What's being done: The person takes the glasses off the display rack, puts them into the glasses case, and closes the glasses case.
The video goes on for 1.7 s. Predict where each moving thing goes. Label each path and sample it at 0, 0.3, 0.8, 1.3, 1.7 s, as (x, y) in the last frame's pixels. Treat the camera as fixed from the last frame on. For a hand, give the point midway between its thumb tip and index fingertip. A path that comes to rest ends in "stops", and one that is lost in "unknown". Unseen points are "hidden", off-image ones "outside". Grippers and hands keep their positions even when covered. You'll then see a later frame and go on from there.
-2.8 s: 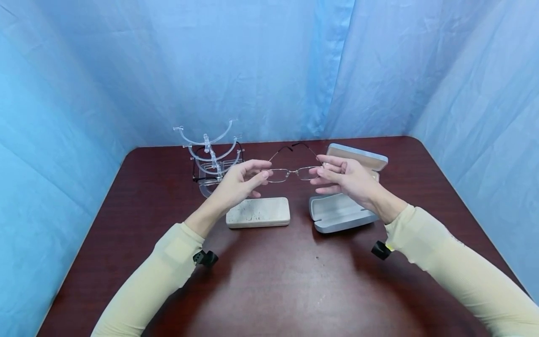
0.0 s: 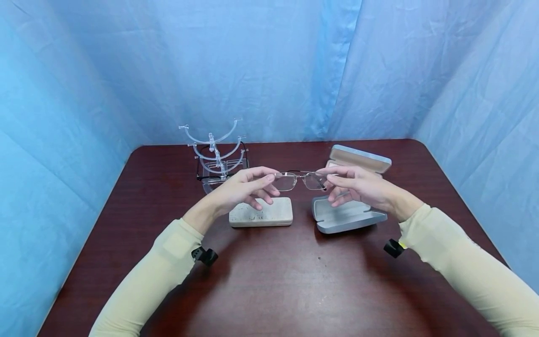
thin silver-framed glasses: (300, 180) (301, 181) (302, 182) (305, 183) (311, 185)
left hand: (282, 177) (283, 178) (282, 180) (285, 183) (291, 186)

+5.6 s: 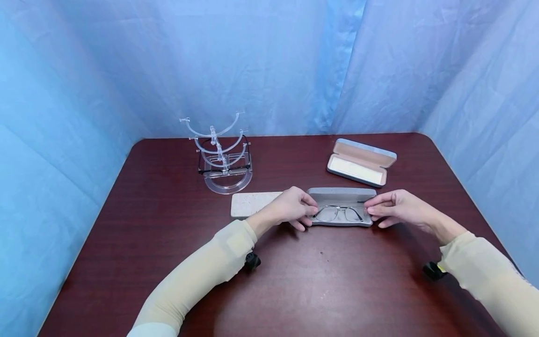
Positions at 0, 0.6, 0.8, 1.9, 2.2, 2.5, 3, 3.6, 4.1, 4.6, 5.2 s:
left hand: (322, 210) (319, 213) (320, 218) (323, 211) (322, 209) (320, 208) (320, 207) (312, 194) (319, 196) (318, 195) (321, 191)
right hand: (369, 209) (369, 210) (370, 213) (369, 212) (369, 210) (369, 209) (371, 210) (380, 193) (375, 199) (371, 196) (372, 193)

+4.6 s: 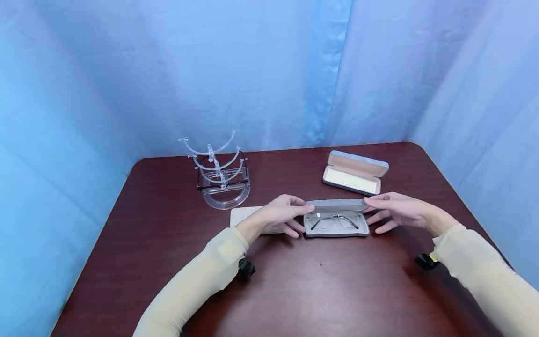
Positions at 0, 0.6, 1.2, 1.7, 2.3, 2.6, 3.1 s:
right hand: (366, 204) (367, 201) (364, 203) (364, 207) (361, 216) (362, 217) (364, 212)

